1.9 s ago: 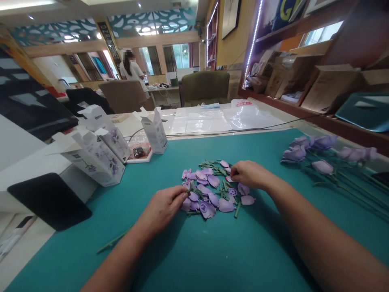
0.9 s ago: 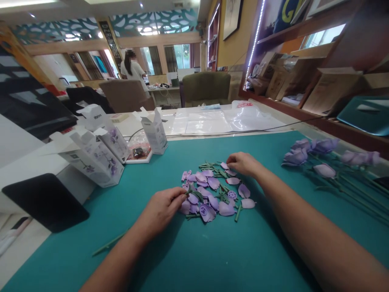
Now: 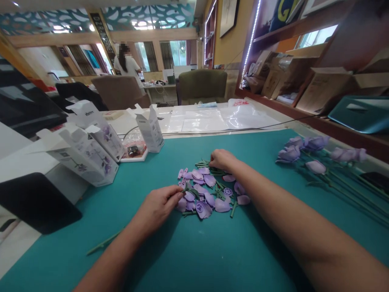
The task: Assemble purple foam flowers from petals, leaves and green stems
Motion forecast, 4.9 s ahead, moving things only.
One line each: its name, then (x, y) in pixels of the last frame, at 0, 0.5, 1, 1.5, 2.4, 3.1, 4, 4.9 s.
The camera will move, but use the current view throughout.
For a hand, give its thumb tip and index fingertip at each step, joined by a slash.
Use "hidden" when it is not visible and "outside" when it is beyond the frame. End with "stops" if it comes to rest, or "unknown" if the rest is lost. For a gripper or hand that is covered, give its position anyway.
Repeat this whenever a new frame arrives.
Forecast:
long green flower stem with sepals: (139, 220) (139, 220) (138, 219) (139, 219) (139, 220) (145, 214) (146, 211) (142, 213)
right hand: (211, 166)/(212, 165) (214, 165)/(211, 164) (218, 173)/(222, 173) (231, 178)/(227, 180) (241, 189)/(237, 191) (200, 179)/(200, 180) (195, 181)/(195, 186) (196, 183)/(200, 189)

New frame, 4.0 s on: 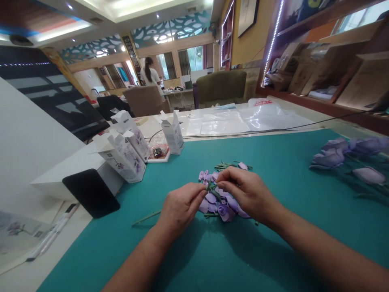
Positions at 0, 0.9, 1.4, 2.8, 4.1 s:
left hand: (205, 192)/(209, 192) (205, 192)/(208, 192) (205, 192)/(207, 195) (206, 194)/(206, 205) (208, 196)/(209, 204)
right hand: (219, 182)/(219, 187) (219, 183)/(224, 190) (220, 183)/(225, 191) (220, 187)/(223, 196) (220, 189)/(222, 196)

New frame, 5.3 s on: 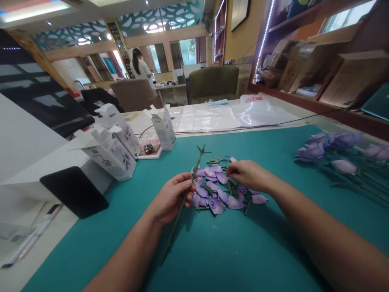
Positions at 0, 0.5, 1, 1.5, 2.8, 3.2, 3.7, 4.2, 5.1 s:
long green flower stem with sepals: (183, 203) (187, 207) (185, 203) (187, 201) (184, 199) (188, 196) (188, 196) (189, 198) (181, 198)
left hand: (197, 182)/(195, 179) (199, 183)/(195, 180) (198, 182)/(194, 177) (197, 185)/(198, 176) (198, 187)/(206, 176) (196, 184)/(200, 176) (198, 186)/(203, 177) (199, 187)/(203, 179) (193, 178)/(190, 173)
right hand: (232, 175)/(228, 179) (226, 181)/(227, 186) (214, 182)/(216, 183) (200, 187)/(205, 185) (200, 186)/(208, 184) (198, 183)/(204, 181) (199, 184)/(207, 184) (201, 181)/(207, 182) (241, 184)/(239, 188)

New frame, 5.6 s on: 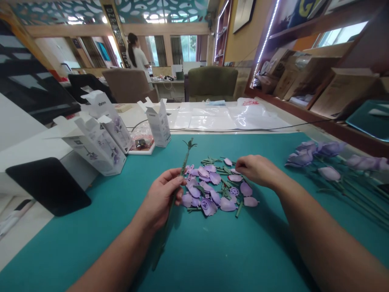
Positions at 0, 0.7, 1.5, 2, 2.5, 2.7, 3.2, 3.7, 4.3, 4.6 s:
long green flower stem with sepals: (173, 201) (173, 203) (172, 201) (173, 201) (173, 199) (174, 199) (173, 199) (174, 200) (172, 195) (169, 191)
right hand: (239, 169)/(237, 173) (228, 171)/(223, 169) (239, 172)/(236, 173) (246, 164)/(240, 165) (243, 184)/(241, 187) (239, 191)/(238, 191) (241, 186)/(236, 186) (242, 193)/(236, 195) (222, 182)/(218, 185) (190, 177)/(193, 176)

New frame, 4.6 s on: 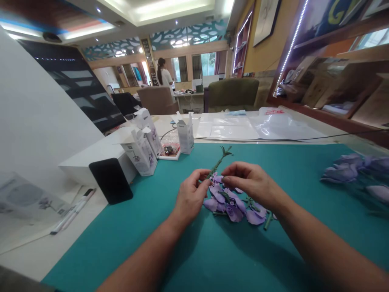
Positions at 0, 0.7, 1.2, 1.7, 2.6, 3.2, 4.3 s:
left hand: (210, 181)/(212, 175) (208, 180)/(211, 175) (209, 182)/(214, 176) (214, 188)/(219, 176) (216, 186)/(217, 180) (215, 186)/(214, 186) (214, 185)/(215, 187)
right hand: (222, 179)/(223, 178) (216, 182)/(215, 182) (218, 182)/(219, 182) (219, 181)/(220, 182) stops

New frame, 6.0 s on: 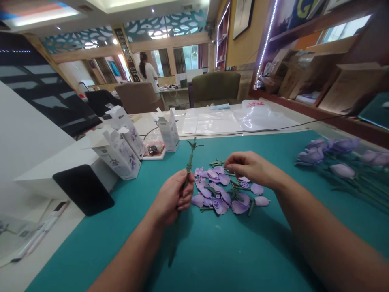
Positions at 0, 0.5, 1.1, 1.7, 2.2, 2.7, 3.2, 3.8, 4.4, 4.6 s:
long green flower stem with sepals: (183, 200) (187, 204) (187, 208) (183, 205) (183, 201) (183, 201) (184, 202) (183, 201) (185, 204) (187, 205)
left hand: (189, 169)/(193, 181) (193, 173)/(197, 184) (194, 172)/(201, 184) (202, 177)/(196, 184) (190, 170)/(197, 182) (191, 171)/(196, 184) (193, 172)/(196, 185) stops
right hand: (227, 169)/(227, 171) (246, 195)/(242, 197) (237, 187)/(236, 189) (209, 184)/(210, 188) (204, 176)/(204, 177) (203, 175)/(204, 177) stops

